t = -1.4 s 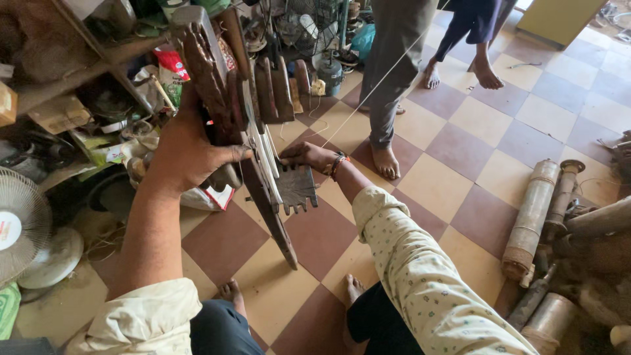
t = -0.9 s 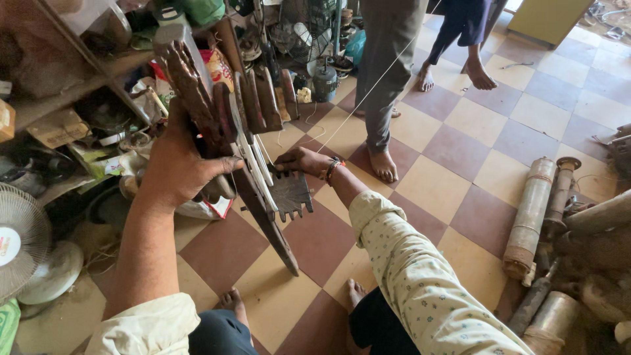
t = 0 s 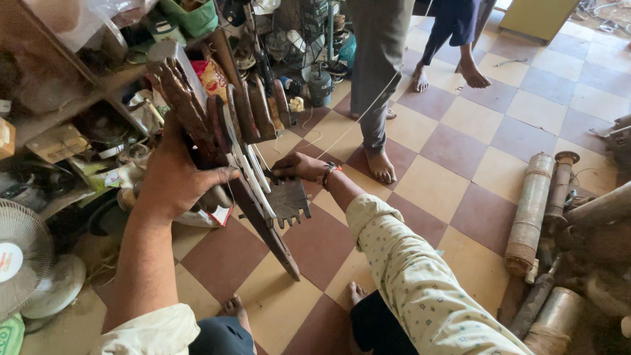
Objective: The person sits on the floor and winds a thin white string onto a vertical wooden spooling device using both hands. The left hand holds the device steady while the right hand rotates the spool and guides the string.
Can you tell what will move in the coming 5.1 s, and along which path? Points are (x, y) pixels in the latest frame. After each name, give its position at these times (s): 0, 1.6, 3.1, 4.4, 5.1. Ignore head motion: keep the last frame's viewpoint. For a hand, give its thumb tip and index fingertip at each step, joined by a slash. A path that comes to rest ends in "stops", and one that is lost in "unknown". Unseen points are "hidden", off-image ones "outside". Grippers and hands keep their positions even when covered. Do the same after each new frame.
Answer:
wooden spooling device: (238, 166) (257, 153) (242, 163) (239, 158) (230, 164)
thin white string: (255, 169) (279, 151) (260, 168) (257, 165) (252, 168)
small dark string-guiding pad: (274, 177) hidden (273, 161) stops
left hand: (236, 172)/(192, 102) (270, 158)/(222, 87) (242, 171)/(200, 98) (238, 166)/(196, 94) (232, 171)/(193, 101)
right hand: (272, 174)/(269, 173) (277, 47)/(261, 32) (272, 160)/(272, 166) (276, 158)/(273, 162) (271, 162)/(268, 166)

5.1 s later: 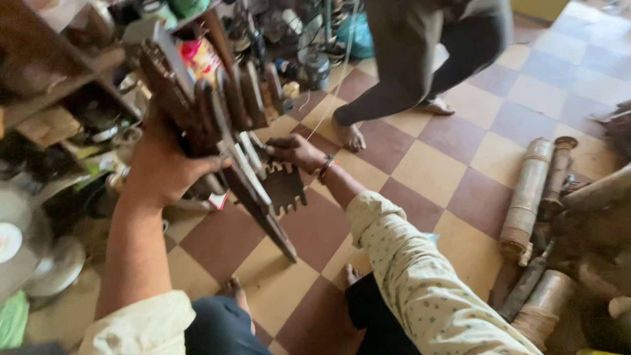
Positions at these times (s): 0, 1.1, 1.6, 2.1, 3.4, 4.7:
wooden spooling device: (227, 156) (215, 139) (242, 131) (245, 139) (218, 137) (225, 135)
thin white string: (248, 156) (235, 143) (243, 136) (280, 133) hidden (266, 129)
small dark string-guiding pad: (268, 152) (281, 228) (308, 232) hidden hidden hidden
left hand: (228, 163)/(187, 92) (216, 144)/(166, 83) (248, 134)/(199, 69) (254, 149)/(204, 76) (227, 138)/(165, 67) (238, 143)/(178, 71)
right hand: (268, 151)/(265, 154) (280, 228)/(279, 224) (320, 238)/(304, 233) (271, 19)/(278, 23) unknown

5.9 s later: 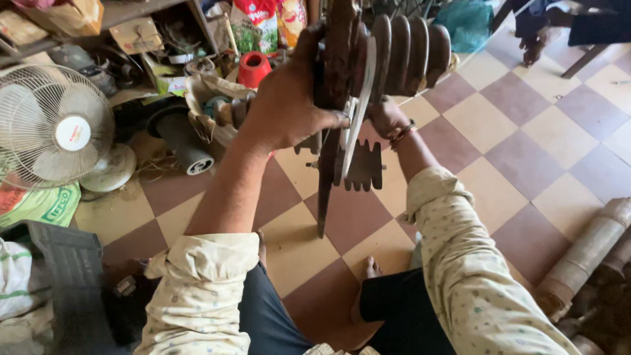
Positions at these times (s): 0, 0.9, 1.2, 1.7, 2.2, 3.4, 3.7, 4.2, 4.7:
wooden spooling device: (338, 110) (348, 110) (341, 116) (333, 99) (343, 120) (335, 108) (332, 113) (325, 103) (343, 117)
thin white string: (360, 111) (359, 114) (359, 115) (355, 101) (370, 119) (362, 110) (356, 111) (348, 102) (372, 118)
small dark string-guiding pad: hidden hidden hidden (368, 215) hidden (377, 1) (369, 85) (357, 214) (405, 3)
left hand: (348, 121)/(320, 21) (356, 118)/(334, 30) (347, 127)/(325, 30) (343, 107)/(316, 10) (350, 131)/(327, 34) (346, 120)/(318, 25) (338, 126)/(311, 29) (333, 110)/(303, 19) (354, 130)/(331, 32)

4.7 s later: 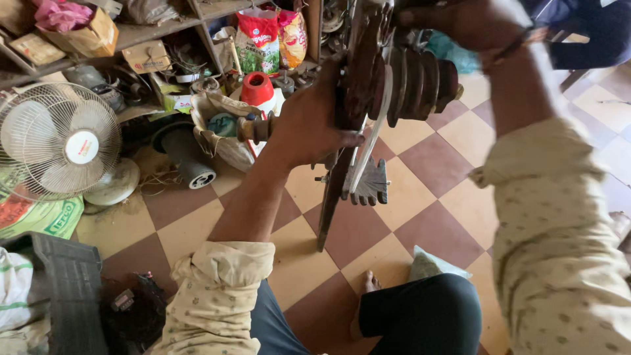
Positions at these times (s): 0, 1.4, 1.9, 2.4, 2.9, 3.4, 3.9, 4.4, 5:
wooden spooling device: (351, 128) (353, 117) (345, 128) (335, 108) (351, 121) (338, 134) (330, 115) (347, 128) (314, 109)
thin white string: (376, 130) (379, 121) (365, 125) (354, 110) (374, 123) (346, 135) (348, 114) (369, 130) (337, 107)
small dark string-guiding pad: (404, 28) (403, 15) (381, 134) (366, 216) (359, 216) (352, 216) (346, 215) (343, 213) (339, 209)
left hand: (361, 140)/(340, 52) (365, 128)/(345, 53) (353, 137)/(332, 50) (343, 113)/(319, 33) (361, 131)/(341, 52) (344, 144)/(326, 66) (337, 119)/(316, 41) (355, 136)/(339, 57) (322, 112)/(297, 43)
right hand: (395, 18)/(387, 13) (417, 20)/(416, 3) (349, 141)/(341, 142) (367, 214)/(362, 211) (407, 8)/(403, 11) (346, 156)/(337, 153) (349, 211)/(345, 213) (393, 43)/(387, 40) (341, 204)/(337, 204)

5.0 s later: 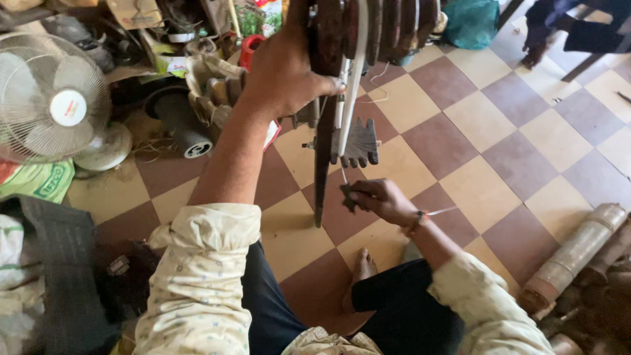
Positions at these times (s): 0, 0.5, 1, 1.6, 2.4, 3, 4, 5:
wooden spooling device: (331, 84) (354, 100) (335, 103) (353, 91) (355, 90) (362, 79) (359, 93) (365, 87)
thin white string: (354, 82) (383, 101) (354, 100) (382, 95) (372, 92) (388, 85) (375, 94) (384, 87)
small dark string-guiding pad: (348, 196) hidden hidden (444, 84) (366, 183) (416, 136) hidden (364, 192)
left hand: (340, 88)/outside (367, 110)/(348, 12) (344, 114)/(324, 12) (363, 98)/outside (361, 98)/outside (373, 85)/(353, 3) (369, 100)/(356, 4) (374, 87)/outside
right hand: (350, 191)/(346, 190) outside (361, 141)/(347, 143) (464, 77)/(462, 69) (366, 177)/(362, 176) (422, 135)/(422, 127) (385, 76)/(379, 72) (368, 189)/(367, 189)

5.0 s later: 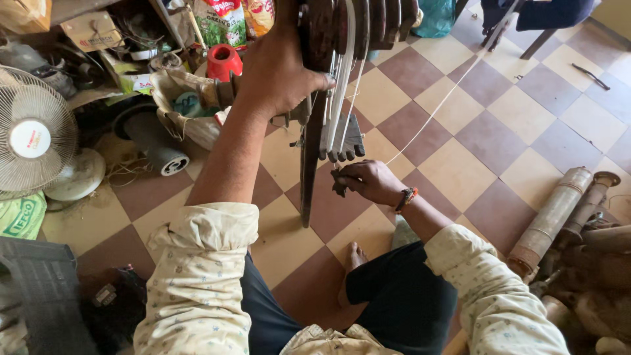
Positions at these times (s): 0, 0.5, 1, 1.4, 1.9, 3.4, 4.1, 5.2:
wooden spooling device: (319, 79) (323, 71) (325, 78) (314, 86) (306, 79) (318, 70) (322, 73) (317, 99)
thin white string: (342, 79) (346, 76) (337, 86) (333, 91) (323, 82) (335, 80) (341, 81) (338, 101)
small dark string-guiding pad: (338, 181) (376, 121) (354, 147) (343, 161) (332, 174) (378, 145) (375, 155) outside
left hand: (328, 78)/outside (332, 79)/(305, 5) (335, 88)/(309, 5) (322, 95)/(299, 2) (315, 87)/outside (323, 78)/outside (326, 79)/outside (328, 108)/(301, 21)
right hand: (341, 178)/(340, 178) (384, 122)/(379, 113) unknown

